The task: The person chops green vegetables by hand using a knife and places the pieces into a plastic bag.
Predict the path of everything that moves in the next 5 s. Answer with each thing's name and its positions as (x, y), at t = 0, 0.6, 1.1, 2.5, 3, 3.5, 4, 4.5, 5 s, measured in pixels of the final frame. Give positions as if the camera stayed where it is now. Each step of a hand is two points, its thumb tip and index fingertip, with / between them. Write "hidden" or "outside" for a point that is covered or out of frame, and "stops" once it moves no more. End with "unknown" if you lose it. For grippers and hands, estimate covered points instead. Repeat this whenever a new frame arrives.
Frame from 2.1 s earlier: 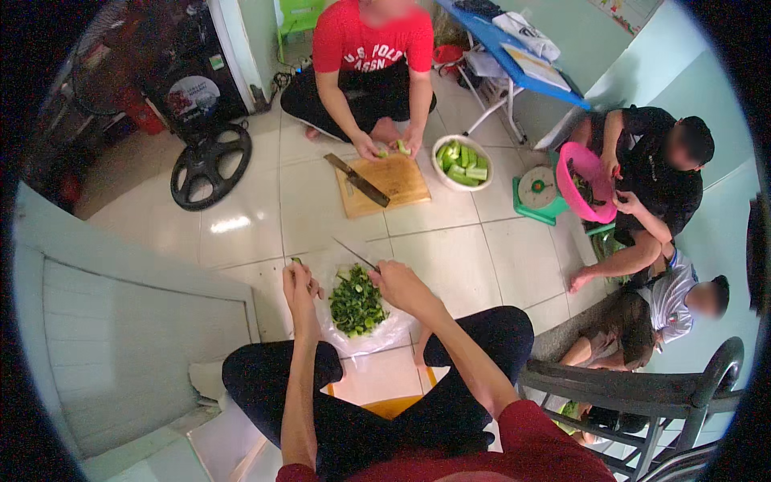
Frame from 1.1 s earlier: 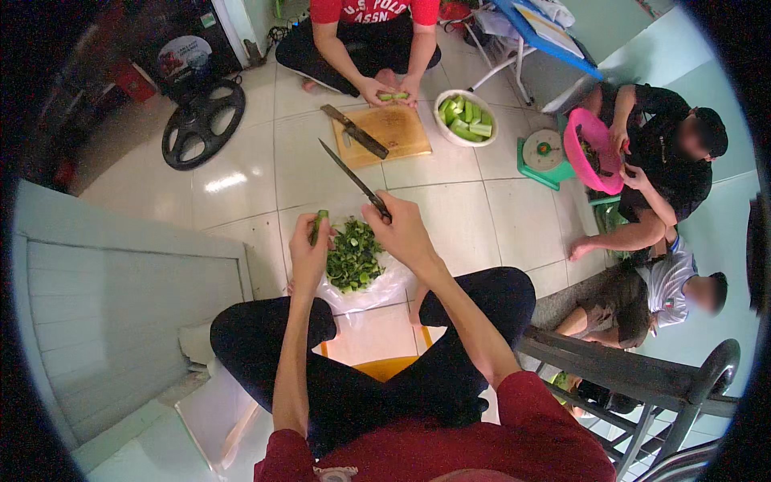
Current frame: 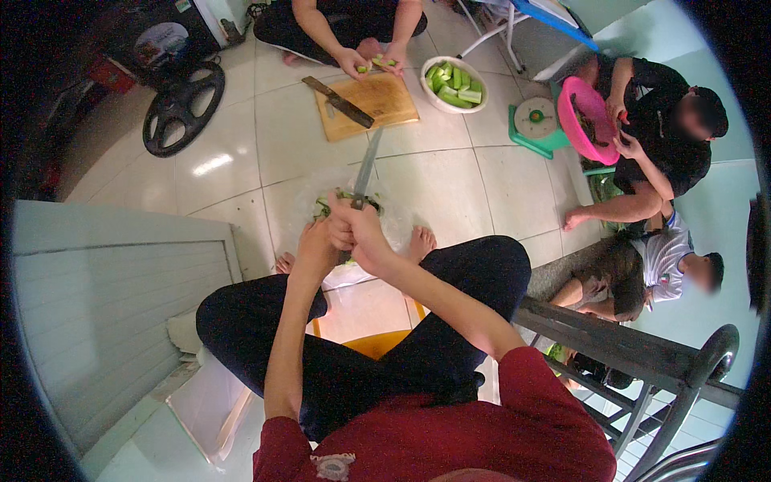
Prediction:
long thin knife with dark handle: (365, 172) (351, 193) (368, 163) (341, 248) (359, 244) (364, 219) (372, 229) (371, 227) (361, 216)
left hand: (343, 245)/(342, 226) (339, 249)/(338, 234) (329, 241)/(317, 229) (322, 234)/(310, 214) (318, 230)/(305, 219) (319, 231)/(307, 212) (319, 230)/(305, 220) stops
right hand: (333, 196)/(353, 218) (323, 215)/(338, 231) (357, 161)/(343, 155) (360, 241)/(348, 241) (369, 237)/(363, 233) (372, 217)/(373, 209) (377, 227)/(380, 219) (377, 225)/(379, 219) (364, 215)/(366, 210)

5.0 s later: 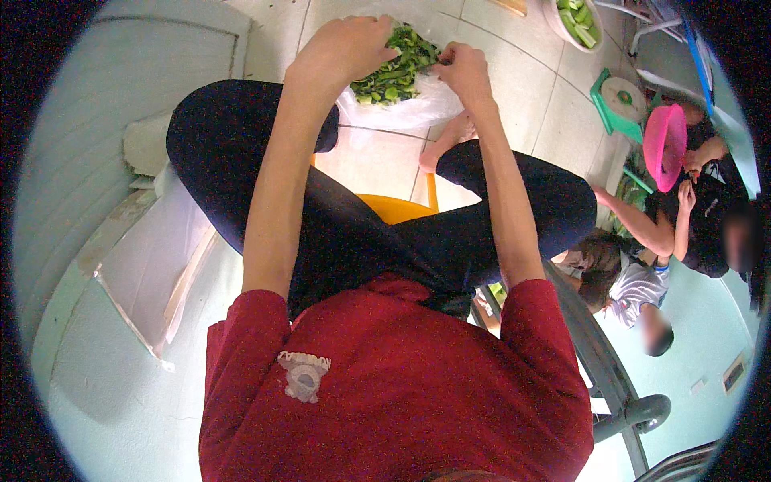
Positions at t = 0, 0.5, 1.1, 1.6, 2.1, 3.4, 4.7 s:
long thin knife with dark handle: (434, 63) (484, 44) (523, 43) (525, 42) (551, 54) (592, 47) outside
green vegetable strip: hidden (413, 47) (420, 26) (419, 16) (413, 5) outside outside
left hand: (392, 48)/(378, 31) (391, 46)/(384, 17) (420, 28)/(392, 31) (424, 20)/(407, 19) (415, 5)/(403, 11) (430, 5)/(427, 12) outside
right hand: (439, 64)/(443, 60) (516, 39)/(521, 40) (593, 59)/(591, 55) (594, 57)/(590, 57) (619, 72)/(616, 68) (654, 72)/(638, 70) (514, 34)/(497, 18)

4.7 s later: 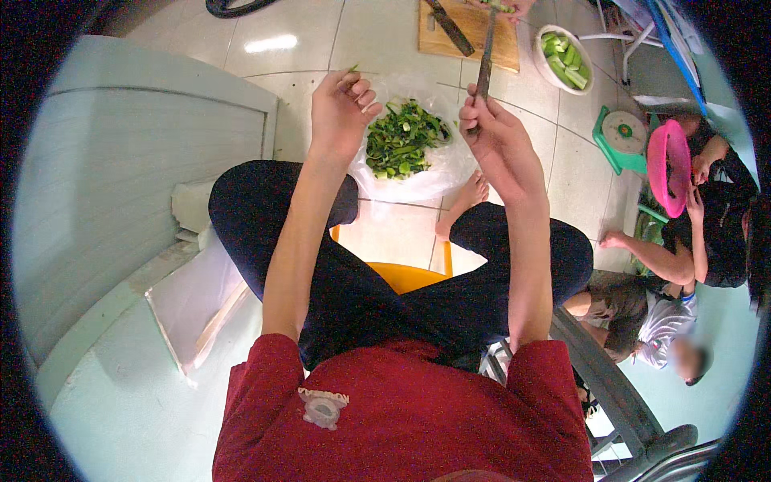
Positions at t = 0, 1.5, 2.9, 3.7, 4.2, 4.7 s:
long thin knife with dark handle: (487, 60) (445, 72) (413, 85) (420, 83) (426, 77) (428, 83)
green vegetable strip: (352, 70) (393, 64) (402, 68) (412, 82) (425, 90) (408, 77)
left hand: (346, 70)/(348, 82) (383, 70)/(391, 84) (390, 73)/(391, 89) (405, 81)/(404, 99) (418, 90)/(415, 108) (402, 77)/(404, 98)
right hand: (481, 104)/(467, 91) (444, 87)/(439, 101) (430, 114)/(428, 121) (438, 114)/(431, 136) (441, 112)/(430, 130) (445, 114)/(438, 135)

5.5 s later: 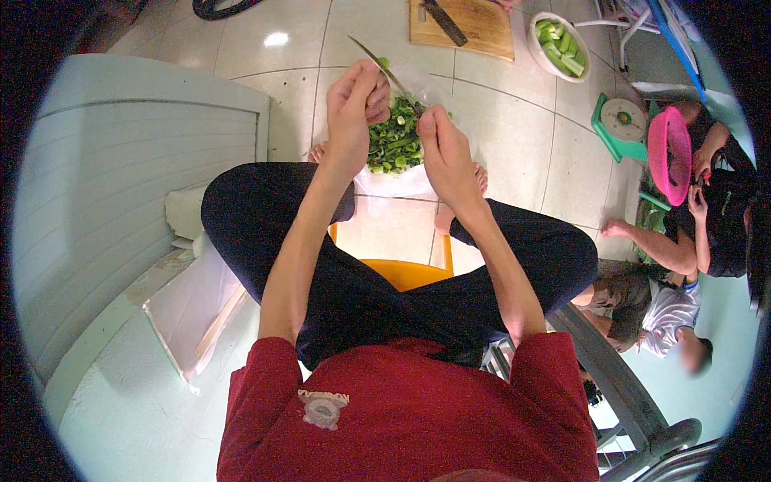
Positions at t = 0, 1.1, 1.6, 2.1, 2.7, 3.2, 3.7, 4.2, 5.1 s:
long thin knife with dark handle: (396, 82) (426, 90) (399, 85) (401, 82) (404, 80) (409, 76) (458, 65) (499, 61) (468, 67)
green vegetable strip: (382, 64) (398, 74) (389, 69) (396, 75) (406, 81) (415, 87) (409, 89) hidden hidden
left hand: (374, 64)/(377, 87) (392, 74)/(391, 99) (383, 76)/(378, 94) (390, 82)/(390, 96) (398, 82)/(396, 107) (410, 87)/(406, 108) (409, 90)/(400, 104) (414, 109)/(397, 110) (417, 114)/(400, 112)
right hand: (423, 116)/(423, 124) (440, 114)/(437, 124) (428, 122)/(428, 131) (430, 119)/(430, 128) (430, 114)/(431, 124) (431, 113)/(433, 124) (463, 98)/(450, 112) (505, 80)/(477, 91) (479, 88)/(483, 88)

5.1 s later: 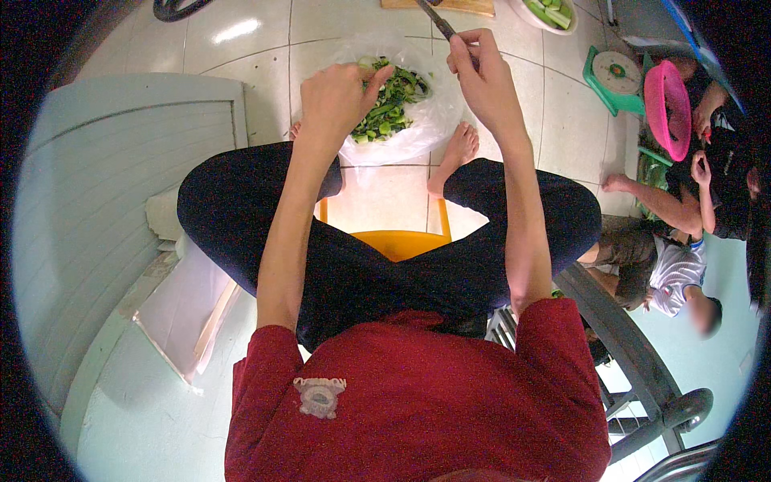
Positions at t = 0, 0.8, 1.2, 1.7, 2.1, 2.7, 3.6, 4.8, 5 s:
long thin knife with dark handle: (438, 20) (411, 74) (383, 110) (388, 117) (398, 112) (410, 113) (428, 88) (432, 90) (433, 93)
left hand: (390, 76)/(372, 77) (370, 64)/(357, 47) (356, 37)/(346, 24) (336, 25)/(335, 25) (342, 24)/(339, 25) (350, 27)/(345, 28) stops
right hand: (452, 40)/(458, 42) (423, 80)/(437, 77) (390, 113)/(401, 104) (394, 117)/(404, 109) (407, 111)/(414, 102) (427, 123)/(430, 111) (448, 101)/(454, 98) (447, 93)/(451, 97) (449, 94)/(454, 98)

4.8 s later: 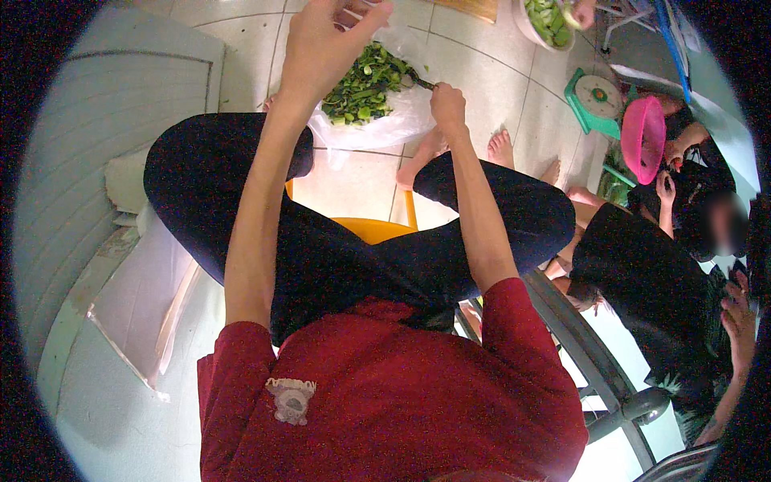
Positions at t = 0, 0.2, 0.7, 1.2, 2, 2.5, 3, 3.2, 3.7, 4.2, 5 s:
long thin knife with dark handle: (420, 82) (421, 86) (420, 82) (404, 89) (420, 75) (421, 74) (416, 79) (415, 79) (424, 77) (454, 68) (495, 94)
broad dark green vegetable peel: hidden hidden hidden hidden hidden hidden hidden hidden hidden (379, 64) (354, 51)
left hand: (389, 7)/(375, 6) (389, 6)/(378, 5) (388, 5)/(377, 3) (391, 9)/(378, 7) (394, 15)/(379, 10) (394, 16)/(380, 11) (395, 17)/(381, 14) (396, 18)/(382, 14) (389, 13)/(375, 8) (364, 66)/(373, 26) (333, 51)/(345, 32)
right hand: (435, 87)/(437, 92) (437, 89)/(440, 93) (436, 80)/(441, 82) (415, 85)/(418, 86) (436, 80)/(438, 81) (440, 82)/(444, 85) (433, 83)/(436, 87) (429, 83)/(433, 85) (441, 74)/(442, 80) (503, 64)/(493, 65) (555, 92)/(534, 88)

